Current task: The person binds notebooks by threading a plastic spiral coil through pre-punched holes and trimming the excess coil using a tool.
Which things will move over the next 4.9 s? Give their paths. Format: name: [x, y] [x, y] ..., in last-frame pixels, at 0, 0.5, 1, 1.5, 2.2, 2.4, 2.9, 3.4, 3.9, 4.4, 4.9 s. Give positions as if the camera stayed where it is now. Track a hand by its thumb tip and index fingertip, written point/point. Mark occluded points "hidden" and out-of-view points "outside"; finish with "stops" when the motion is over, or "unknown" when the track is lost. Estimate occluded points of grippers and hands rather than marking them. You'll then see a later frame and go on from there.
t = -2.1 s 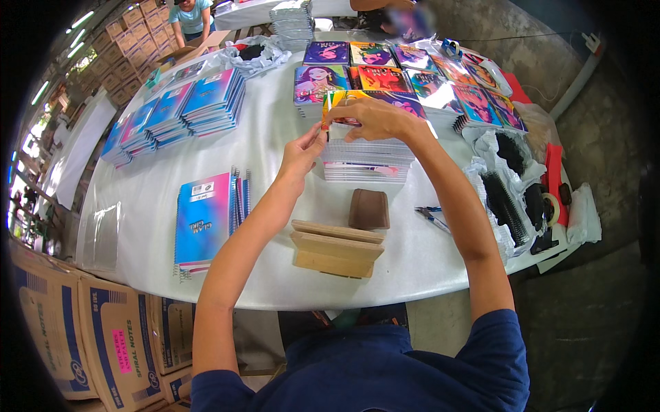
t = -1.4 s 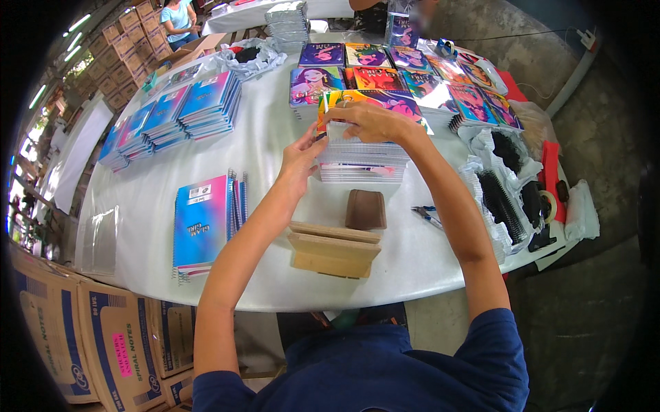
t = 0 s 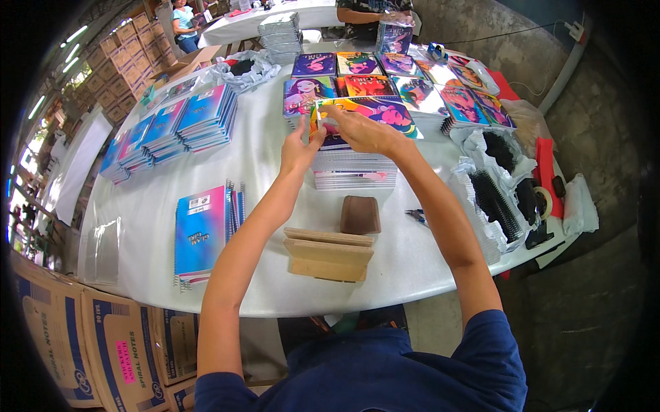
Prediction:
Glam Girl notebook with colorful front and blue-pink back: [367, 117] [352, 126] [358, 224] [333, 233] [325, 235] [325, 235] [318, 235] [319, 235] [323, 238] [312, 240] [312, 237]
black spiral coil: hidden hidden hidden hidden hidden [496, 186] [427, 240] [425, 247] [427, 257] [396, 254] [400, 242]
brown rubber pad: [360, 215] [360, 215] [360, 215] [360, 215] [360, 215] [360, 215] [360, 215] [360, 215] [360, 215] [364, 209] [378, 229]
left hand: [323, 129]/[301, 117] [325, 112]/[334, 112] [303, 219]/[324, 205] [306, 249]/[281, 198] [248, 225]/[223, 199] [260, 225]/[236, 190] [371, 244]/[379, 209] [373, 247]/[379, 216] [375, 251]/[383, 216] [374, 262]/[392, 219] [363, 249]/[363, 184]
right hand: [342, 135]/[321, 112] [348, 155]/[356, 110] [396, 237]/[400, 233] [355, 269]/[375, 228] [466, 176]/[473, 179] [485, 162]/[489, 161] [396, 237]/[392, 221] [390, 243]/[385, 234] [388, 250]/[390, 238] [370, 229]/[359, 211] [396, 232]/[383, 223]

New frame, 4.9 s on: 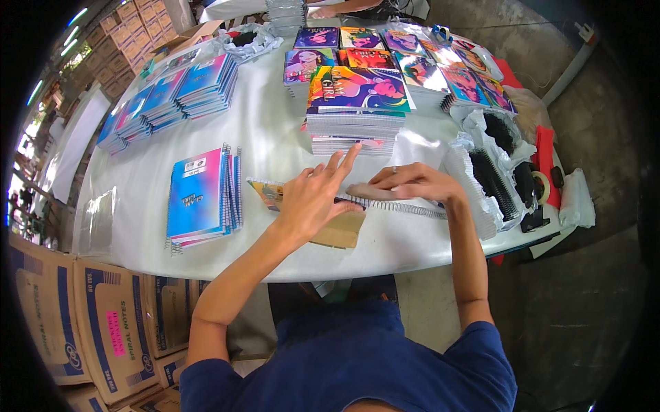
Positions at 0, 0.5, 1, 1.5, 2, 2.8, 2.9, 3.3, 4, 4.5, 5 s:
Glam Girl notebook with colorful front and blue-pink back: [304, 198] [307, 195] [312, 190] [309, 195] [306, 193] [319, 195] [323, 194] [322, 195] [316, 175] [305, 178] [298, 179]
black spiral coil: [394, 207] [381, 201] [386, 193] [372, 190] [352, 191] [337, 196] [333, 189] [328, 188] [318, 179] [340, 183] [335, 178]
brown rubber pad: [372, 192] [354, 185] [356, 178] [332, 178] [324, 172] [316, 176] [311, 171] [296, 173] [346, 179] stops
blue-handled cutting pliers: [430, 188] [430, 188] [430, 188] [430, 188] [430, 188] [430, 188] [430, 188] [430, 188] [424, 185] [355, 234] [345, 226]
left hand: [356, 212]/[358, 144] [345, 208]/[342, 141] [341, 200]/[334, 141] [327, 200]/[320, 137] [298, 198]/[290, 136] [293, 188]/[259, 145] [291, 187]/[257, 146] [286, 185]/[257, 147] [287, 217]/[290, 163] [325, 214]/[337, 179] [312, 210]/[326, 172]
right hand: [391, 195]/[378, 187] [379, 188]/[369, 183] [370, 181]/[359, 177] [357, 176]/[349, 173] [343, 170]/[336, 170] [332, 172]/[328, 173] [328, 169]/[324, 171] [312, 172]/[314, 172] [418, 196]/[423, 177] [353, 244]/[351, 219] [348, 238]/[344, 215]

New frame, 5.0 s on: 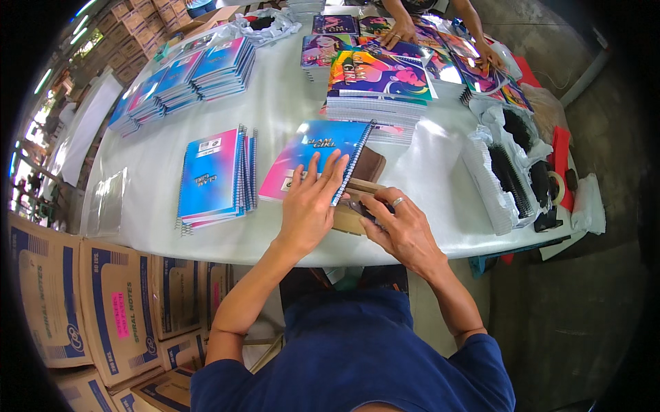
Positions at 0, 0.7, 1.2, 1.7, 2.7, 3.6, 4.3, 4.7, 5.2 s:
Glam Girl notebook with colorful front and blue-pink back: [317, 161] [231, 145] [209, 173] stops
Glam Girl notebook with colorful front and blue-pink back: [378, 76] [378, 76] [378, 76] [383, 75] [386, 75] [383, 72] [384, 72] [386, 75] [394, 67]
black spiral coil: [354, 162] [240, 121] [236, 171] stops
blue-handled cutting pliers: [364, 209] [407, 168] [443, 181] stops
left hand: [329, 194]/[345, 155] [232, 151]/[220, 111] [231, 199]/[218, 156] [292, 152]/[286, 106] [307, 111]/[306, 73] [320, 114]/[317, 81] [317, 112]/[313, 83] [321, 74]/[326, 74] [356, 64]/[362, 59]
right hand: [364, 224]/[362, 200] [404, 175]/[405, 164] [425, 81]/[435, 96] [417, 82]/[425, 93] [353, 106]/[332, 90] [352, 97]/[333, 82] [353, 105]/[332, 89] [354, 79]/[344, 69] [400, 79]/[421, 58]

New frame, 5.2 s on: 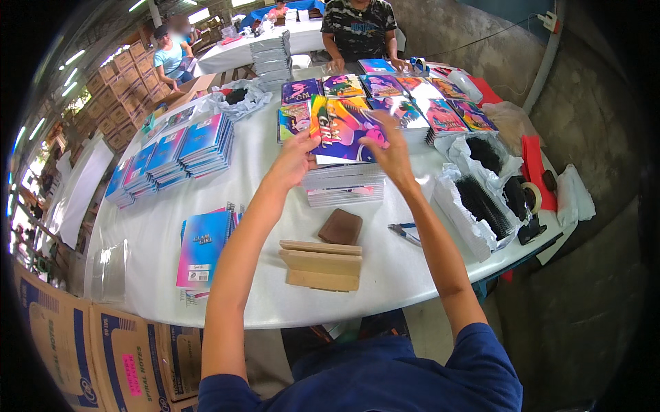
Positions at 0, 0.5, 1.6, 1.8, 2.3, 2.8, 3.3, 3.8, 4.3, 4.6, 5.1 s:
Glam Girl notebook with colorful front and blue-pink back: [353, 131] [366, 175] [313, 248] [318, 248] [318, 248] [314, 249] [310, 246] [308, 249] stops
black spiral coil: hidden hidden hidden hidden [476, 194] [414, 243] [412, 252] [414, 248] [410, 250] [409, 253] [417, 245]
left hand: [319, 136]/[324, 129] [305, 196]/[309, 172] [263, 259]/[242, 219] [256, 251]/[229, 212] [281, 243]/[264, 208] [369, 256]/[372, 221] [369, 250]/[369, 219] [365, 257]/[368, 225] [367, 262]/[367, 223] [364, 263]/[366, 220] [363, 267]/[365, 223]
right hand: [360, 142]/[375, 116] [392, 204]/[393, 194] [444, 195]/[442, 182] [458, 187]/[458, 183] [460, 177]/[466, 175] [390, 240]/[389, 233] [380, 243]/[379, 240] [381, 242]/[375, 240] [378, 248]/[372, 244] [375, 251]/[372, 248] [381, 259]/[374, 255]

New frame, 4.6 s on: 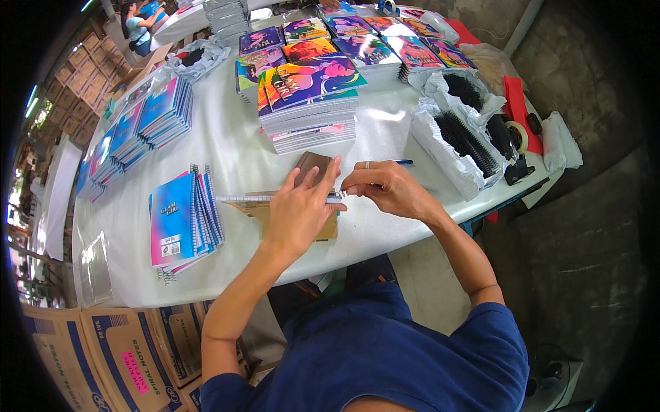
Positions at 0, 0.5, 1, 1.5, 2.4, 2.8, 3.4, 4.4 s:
black spiral coil: [390, 192] [398, 183] [391, 177] [391, 183] [382, 200] [361, 195] [370, 192] [348, 185]
brown rubber pad: [315, 168] [315, 168] [315, 168] [315, 168] [315, 168] [315, 168] [355, 176] [331, 158]
left hand: [341, 207]/[338, 158] [340, 210]/[336, 160] [337, 208]/[339, 155] [339, 202]/[339, 152] [338, 204]/[340, 175] [347, 210]/[353, 170] [330, 202]/[316, 140] [309, 200]/[282, 133]
right hand: [352, 192]/[348, 188] [359, 200]/[351, 197] [352, 194]/[347, 191] [355, 196]/[350, 191] [354, 200]/[344, 190] [338, 174]/[335, 162] [378, 175]/[352, 171] [372, 142]/[331, 151]

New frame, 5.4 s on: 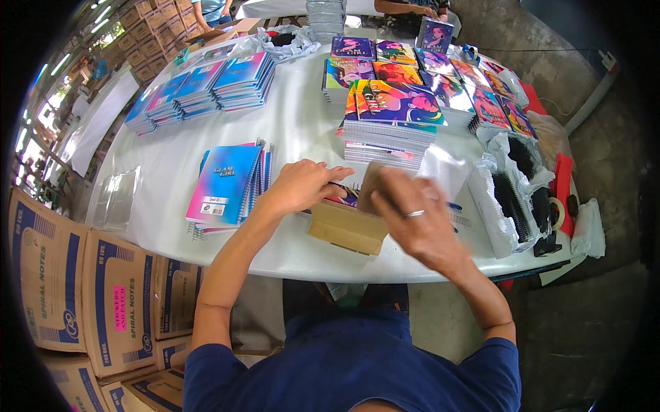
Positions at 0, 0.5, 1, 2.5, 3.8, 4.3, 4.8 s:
Glam Girl notebook with colorful front and blue-pink back: [335, 196] [337, 197] [341, 198] [358, 205] [342, 184] [339, 186] [333, 184]
black spiral coil: [402, 206] [402, 205] [393, 204] [373, 200] [373, 198] [373, 194] [368, 193]
brown rubber pad: [382, 188] [382, 202] [365, 187] [344, 179] [394, 188] stops
blue-handled cutting pliers: [451, 211] [451, 211] [451, 211] [451, 211] [432, 212] [378, 235] [371, 227]
left hand: [336, 193]/[350, 170] [342, 199]/[352, 162] [339, 201]/[343, 148] [325, 191]/[290, 145] [359, 218]/[367, 185] [353, 209]/[368, 180] [343, 209]/[362, 177]
right hand: [399, 220]/[383, 197] [403, 234]/[382, 194] [377, 195]/[365, 186] [359, 187]/[348, 177] [426, 218]/[435, 200] [375, 247]/[379, 222] [372, 238]/[373, 215]

